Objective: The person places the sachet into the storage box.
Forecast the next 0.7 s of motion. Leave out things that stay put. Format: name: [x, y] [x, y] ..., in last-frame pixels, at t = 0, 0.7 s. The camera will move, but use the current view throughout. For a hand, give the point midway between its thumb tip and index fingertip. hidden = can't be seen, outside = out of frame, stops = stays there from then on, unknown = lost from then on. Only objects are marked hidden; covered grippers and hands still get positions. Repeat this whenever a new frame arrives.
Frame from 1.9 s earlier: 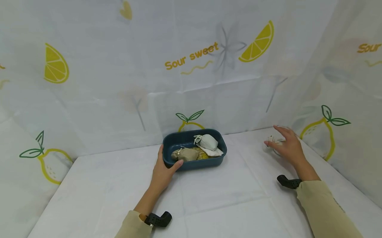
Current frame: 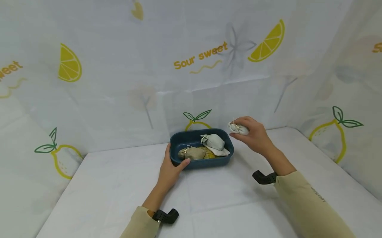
white drawstring sachet: [240, 130] [193, 134]
right hand: [237, 130] [192, 137]

